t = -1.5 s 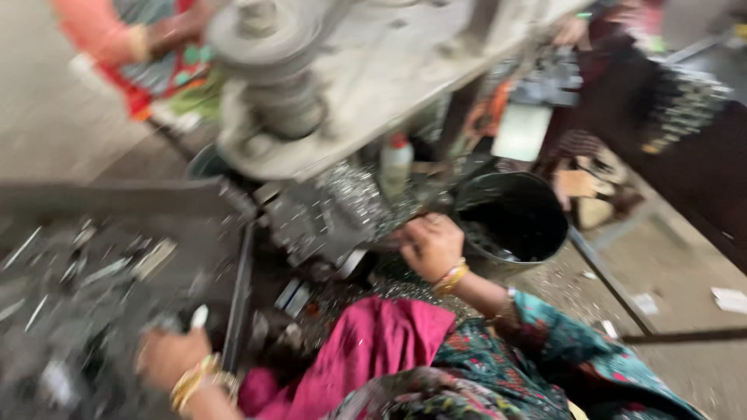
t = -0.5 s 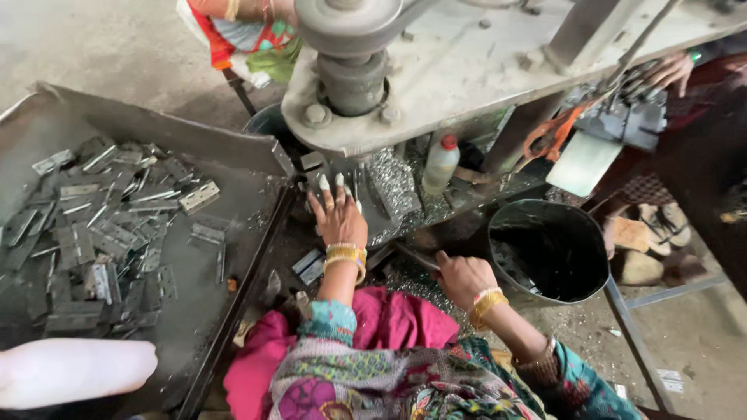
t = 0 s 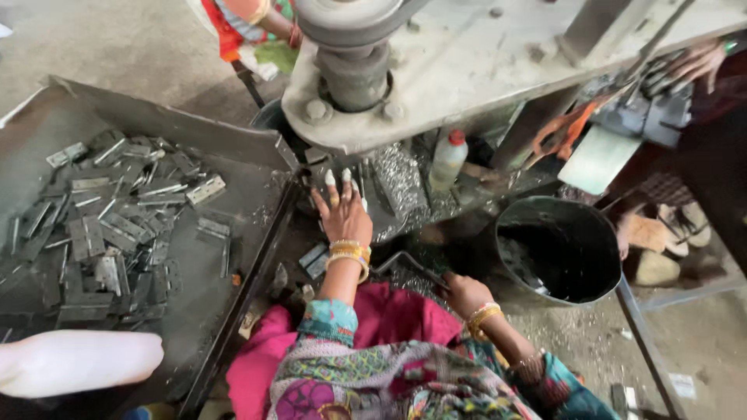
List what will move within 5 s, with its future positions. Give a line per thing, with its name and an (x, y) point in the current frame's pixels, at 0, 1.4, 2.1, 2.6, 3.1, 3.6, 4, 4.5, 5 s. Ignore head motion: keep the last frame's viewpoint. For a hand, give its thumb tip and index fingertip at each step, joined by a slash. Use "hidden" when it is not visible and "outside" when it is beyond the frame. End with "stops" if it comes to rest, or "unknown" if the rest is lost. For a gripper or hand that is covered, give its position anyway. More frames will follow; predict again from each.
bent metal lever handle: (427, 273) (422, 281) (413, 270) (394, 268) (410, 264) (438, 269) (438, 269) (438, 269) hidden
steel butt hinge: (229, 257) (229, 257) (229, 257) (215, 256) (403, 228) (419, 240) (416, 240) (405, 280) (389, 280)
left hand: (360, 205)/(353, 186) (355, 195)/(349, 176) (277, 218)/(265, 208) (220, 260)/(222, 258) (400, 229)/(394, 217) (392, 228)/(406, 231) (408, 235)/(409, 228) (398, 286)/(405, 289) (372, 286)/(359, 276)
right hand: (437, 291)/(448, 287) (432, 294)/(445, 291) (439, 266)/(453, 258) (420, 266)/(435, 257) (416, 260)/(428, 243) (428, 243)/(423, 242) (425, 244)/(423, 247) (440, 253)/(428, 227) (430, 275)/(423, 265)

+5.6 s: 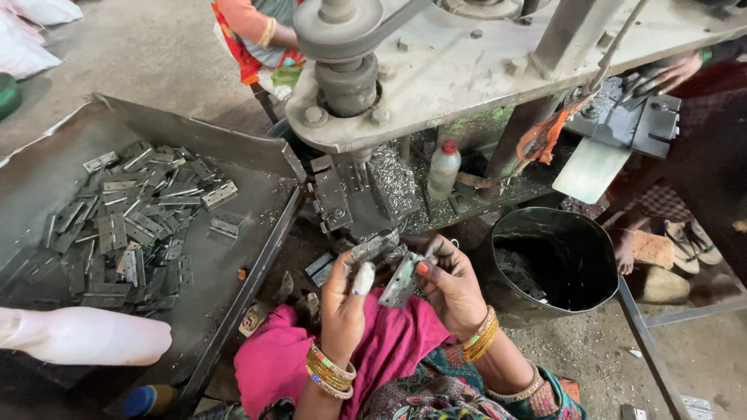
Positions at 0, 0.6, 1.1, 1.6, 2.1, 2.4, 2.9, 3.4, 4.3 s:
bent metal lever handle: hidden hidden (411, 242) (407, 243) (413, 246) (419, 274) (418, 271) (416, 278) (406, 252)
steel butt hinge: (402, 280) (395, 275) (362, 249) (342, 215) (353, 199) (350, 197) (343, 187) (334, 192) (350, 226)
left hand: (368, 270)/(371, 251) (394, 289)/(393, 264) (361, 267)/(362, 247) (357, 232)/(351, 214) (365, 207)/(356, 197) (366, 209)/(350, 198) (356, 197)/(347, 182) (353, 205)/(350, 191) (377, 246)/(367, 231)
right hand: (420, 263)/(429, 254) (412, 260)/(422, 260) (426, 234)/(437, 222) (419, 249)/(428, 242) (426, 258)/(436, 249) (434, 289)/(445, 287) (429, 285)/(440, 279) (436, 293)/(441, 291) (418, 260)/(432, 253)

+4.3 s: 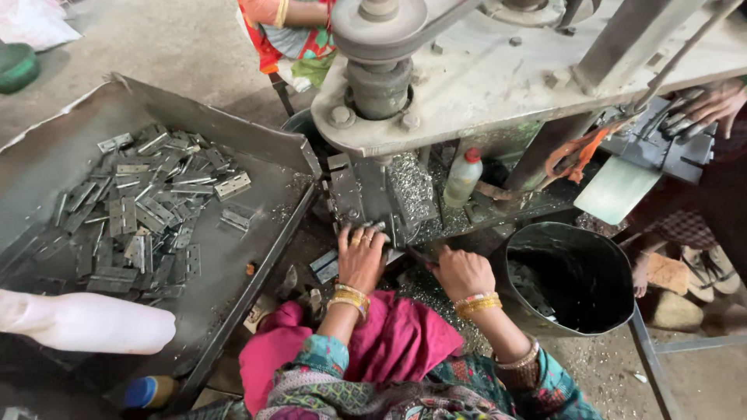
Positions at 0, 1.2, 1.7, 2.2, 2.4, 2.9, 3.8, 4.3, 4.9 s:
bent metal lever handle: (423, 259) (431, 287) (430, 287) (431, 292) (435, 284) (402, 253) (425, 253) (413, 251) (424, 276)
steel butt hinge: (368, 229) (366, 200) (359, 193) (356, 187) hidden hidden hidden hidden hidden
steel butt hinge: (236, 218) (236, 218) (236, 218) (236, 218) (236, 218) (235, 219) (411, 231) (360, 219) (354, 198)
left hand: (393, 251)/(384, 235) (378, 209)/(368, 201) (372, 208)/(367, 191) (372, 200)/(367, 185) (347, 207)/(340, 197) (256, 232)/(248, 224) (413, 237)/(413, 222) (374, 232)/(372, 211) (376, 214)/(369, 201)
right hand: (434, 269)/(449, 262) (442, 306)/(451, 300) (443, 310)/(449, 301) (442, 312)/(447, 305) (445, 298)/(456, 280) (410, 246)/(429, 240) (432, 235)/(434, 218) (432, 250)/(435, 237) (441, 298)/(449, 289)

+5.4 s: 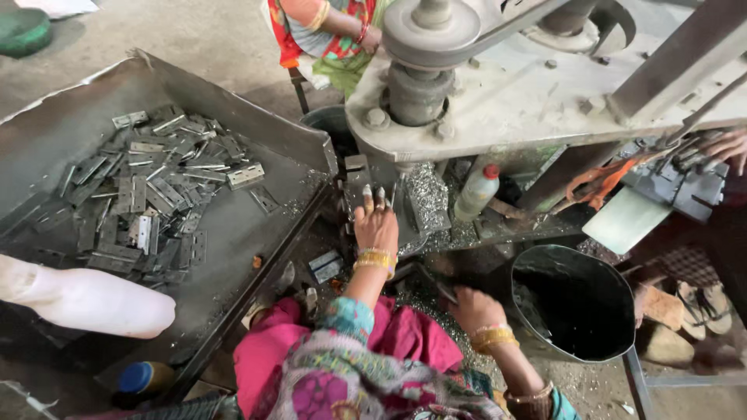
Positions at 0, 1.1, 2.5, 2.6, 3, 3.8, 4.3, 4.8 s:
bent metal lever handle: (437, 283) (437, 299) (434, 289) (436, 284) (437, 292) (430, 294) (435, 270) (434, 270)
steel butt hinge: (377, 197) (377, 187) (382, 199) (383, 196) (384, 200) (370, 183) hidden hidden
dark steel butt hinge: (265, 199) (265, 199) (265, 199) (265, 199) (265, 199) (265, 199) (251, 200) (264, 236)
left hand: (383, 210)/(382, 197) (390, 200)/(389, 186) (399, 214)/(386, 202) (399, 218)/(386, 205) (394, 217)/(386, 207) (391, 202)/(382, 185) (282, 209)/(266, 199) (260, 191)/(255, 190)
right hand: (450, 304)/(459, 296) (443, 318)/(450, 308) (446, 308)/(457, 303) (444, 305)/(455, 305) (445, 311)/(453, 306) (440, 312)/(449, 306) (449, 268)/(465, 271) (449, 265)/(463, 258)

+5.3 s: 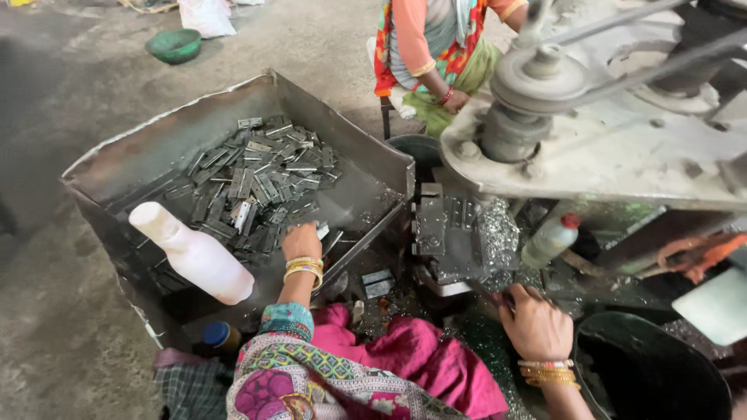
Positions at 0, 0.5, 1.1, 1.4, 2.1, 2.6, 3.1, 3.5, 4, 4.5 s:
bent metal lever handle: (488, 294) (515, 324) (515, 324) (515, 324) (515, 324) (488, 305) (486, 331) (483, 335) (483, 325) (487, 297)
shiny steel butt hinge: (308, 229) (523, 298) (503, 276) (518, 296) (518, 279) (453, 248) (446, 229) (441, 224) (443, 207) (463, 234)
left hand: (312, 228)/(314, 224) (500, 290)/(498, 282) (483, 275)/(481, 268) (493, 292)/(495, 281) (491, 282)/(491, 270) (459, 268)/(448, 250) (446, 243)/(443, 232) (446, 234)/(446, 217) (447, 232)/(448, 215) (469, 250)/(468, 239)
right hand: (498, 300)/(514, 301) (500, 303)/(503, 301) (503, 306)/(504, 300) (504, 302)/(501, 305) (520, 300)/(513, 297) (488, 325)/(508, 314) (490, 353)/(502, 351) (489, 355)/(502, 358) (492, 353)/(507, 343) (498, 306)/(511, 297)

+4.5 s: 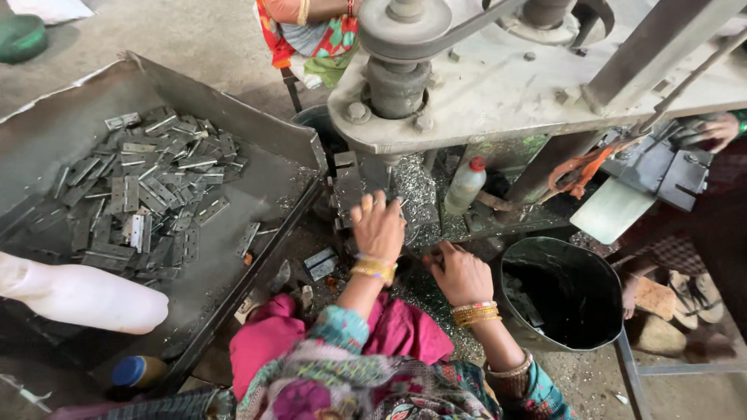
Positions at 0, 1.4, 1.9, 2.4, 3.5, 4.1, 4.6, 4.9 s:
bent metal lever handle: (420, 257) (432, 282) (432, 287) (426, 261) (445, 274) (445, 274) (423, 262) (426, 273)
shiny steel butt hinge: (379, 201) (363, 193) (364, 177) hidden hidden hidden hidden hidden
dark steel butt hinge: (247, 238) (247, 238) (247, 238) (250, 236) (435, 240) (438, 241) (372, 218) (368, 197)
left hand: (398, 215)/(396, 204) (376, 213)/(374, 196) (379, 197)/(374, 186) (265, 233)/(254, 221) (432, 239)/(433, 240) (432, 240)/(432, 238) (387, 227)/(381, 218) (380, 203)/(373, 200)
right hand: (431, 262)/(441, 252) (439, 307)/(447, 306) (443, 305)/(449, 297) (435, 260)/(452, 255) (452, 256)/(447, 232) (453, 257)/(449, 232) (437, 270)/(450, 249) (433, 285)/(446, 269)

